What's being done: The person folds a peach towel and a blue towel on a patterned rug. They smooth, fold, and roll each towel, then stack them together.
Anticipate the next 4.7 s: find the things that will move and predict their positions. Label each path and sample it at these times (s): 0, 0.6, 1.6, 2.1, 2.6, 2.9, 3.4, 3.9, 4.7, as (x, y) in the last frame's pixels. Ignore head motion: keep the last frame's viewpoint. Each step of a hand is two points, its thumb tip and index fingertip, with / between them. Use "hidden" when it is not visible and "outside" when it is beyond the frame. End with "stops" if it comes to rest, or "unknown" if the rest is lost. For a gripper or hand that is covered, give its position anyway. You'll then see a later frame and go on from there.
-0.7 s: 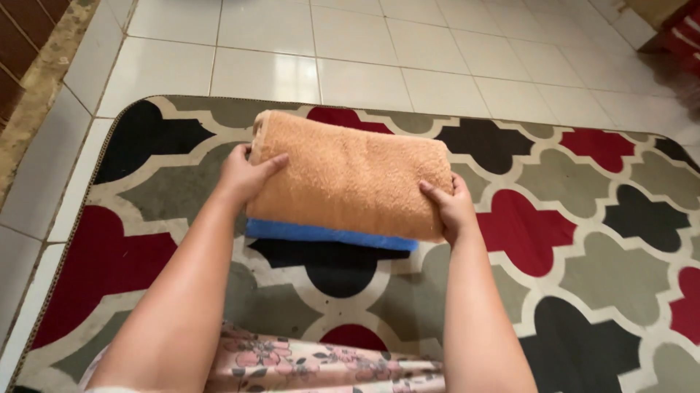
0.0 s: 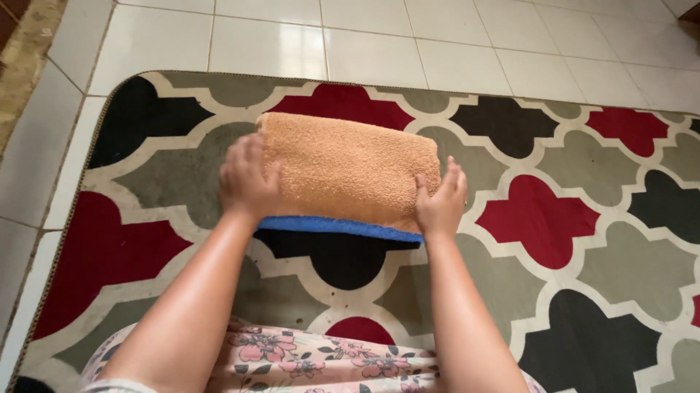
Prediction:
folded peach towel: (347, 171) (345, 177) (338, 186) stops
left hand: (282, 165)/(260, 133) (298, 229)/(294, 188) (289, 271)/(272, 228) (290, 268)/(266, 226) (248, 232)/(266, 226) (224, 240)/(258, 231) (221, 244)/(251, 232) (285, 278)/(267, 244) (288, 330)/(281, 287)
right hand: (417, 177)/(451, 159) (396, 230)/(409, 198) (370, 278)/(405, 244) (368, 282)/(404, 251) (432, 253)/(405, 243) (447, 261)/(410, 246) (433, 256)/(407, 246) (369, 287)/(396, 258) (353, 335)/(371, 289)

